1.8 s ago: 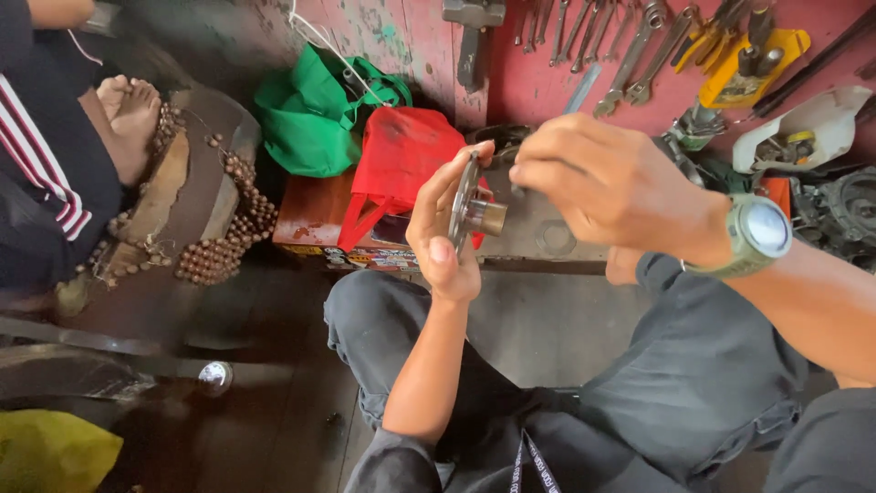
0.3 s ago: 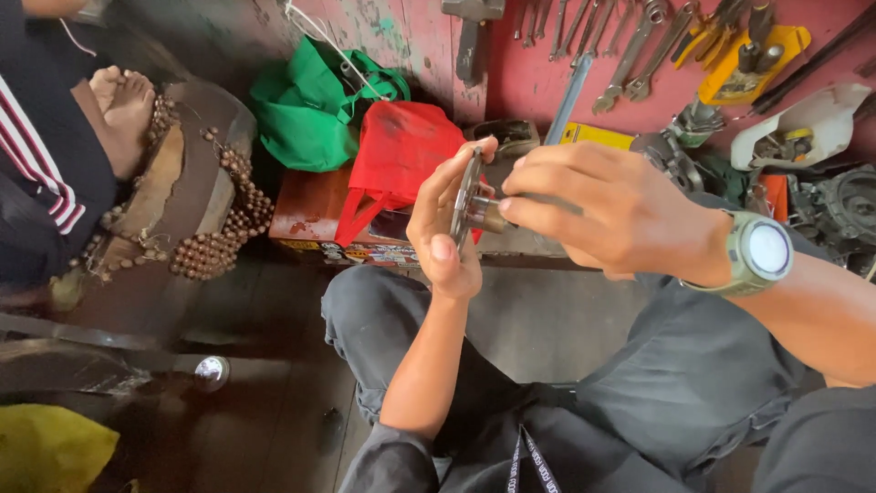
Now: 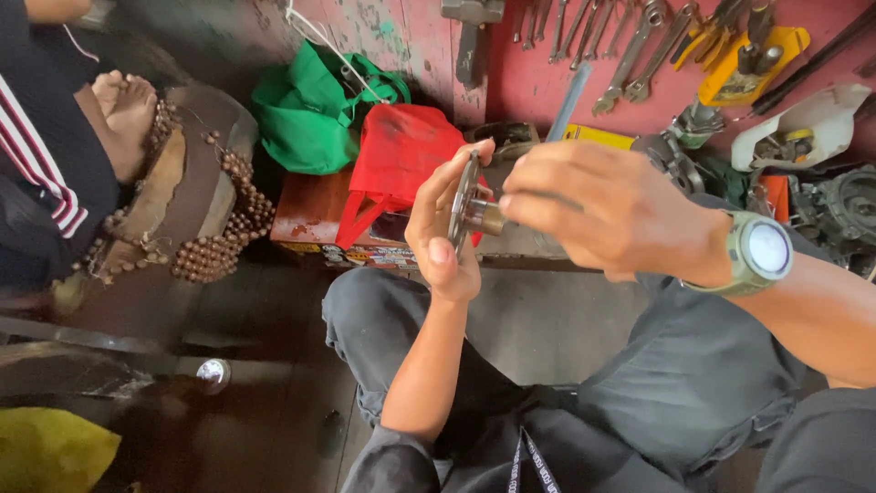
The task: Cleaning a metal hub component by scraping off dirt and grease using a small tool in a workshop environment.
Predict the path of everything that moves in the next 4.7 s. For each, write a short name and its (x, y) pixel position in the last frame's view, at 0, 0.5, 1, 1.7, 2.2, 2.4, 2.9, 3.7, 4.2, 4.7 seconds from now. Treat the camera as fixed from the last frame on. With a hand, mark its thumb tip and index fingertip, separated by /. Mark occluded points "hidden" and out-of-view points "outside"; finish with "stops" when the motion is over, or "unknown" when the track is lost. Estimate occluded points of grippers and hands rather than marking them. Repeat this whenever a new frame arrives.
thin gray metal scraping tool: (556, 133) (551, 129) (548, 136) (539, 149) (545, 133) (536, 157) (544, 141) (547, 147) (542, 144) (547, 138)
right hand: (538, 211)/(508, 198) (542, 204)/(508, 192) (541, 207)/(515, 201) (534, 217)/(509, 212) (540, 207)/(509, 196) (533, 228)/(507, 226) (538, 213)/(506, 204) (535, 223)/(507, 215) (531, 219)/(502, 207) (540, 211)/(516, 205)

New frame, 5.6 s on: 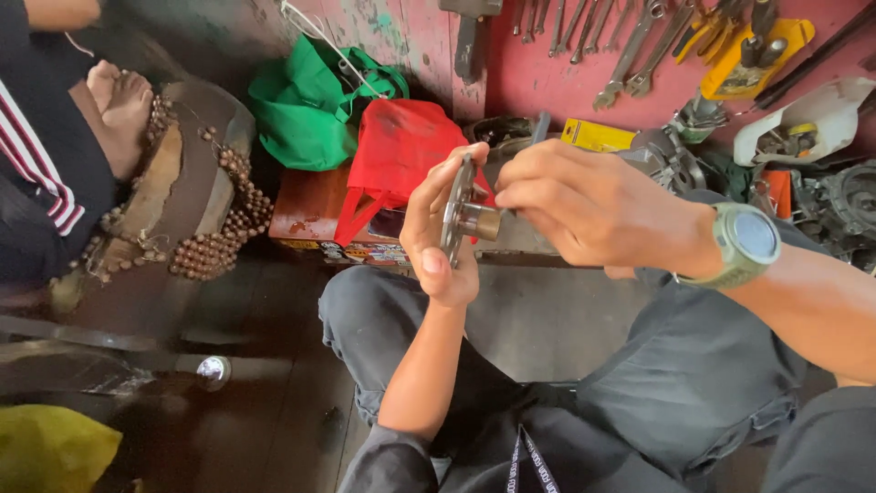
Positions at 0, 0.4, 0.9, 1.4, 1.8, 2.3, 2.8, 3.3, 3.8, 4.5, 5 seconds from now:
perforated metal hub with shaft: (463, 214) (460, 214) (461, 215) (458, 218) (457, 217) (455, 211) (447, 206) (447, 203) (443, 201) (438, 208) (435, 199)
thin gray metal scraping tool: (538, 137) (513, 208) (514, 218) (513, 207) (515, 221) (535, 178) (536, 182) (552, 179) (498, 259) (501, 233) (500, 262)
left hand: (435, 251)/(460, 163) (433, 254)/(458, 165) (437, 256)/(459, 166) (433, 264)/(455, 171) (436, 264)/(455, 168) (430, 254)/(454, 161) (413, 241)/(439, 155) (409, 229)/(439, 148) (414, 231)/(442, 150) (404, 246)/(422, 159) (407, 229)/(424, 149)
right hand: (521, 207)/(504, 195) (530, 209)/(512, 190) (533, 221)/(511, 202) (533, 212)/(514, 191) (529, 218)/(511, 202) (516, 253)/(513, 249) (509, 260)/(500, 258) (510, 263)/(506, 263) (516, 247)/(501, 241) (521, 254)/(500, 221) (518, 280)/(495, 250)

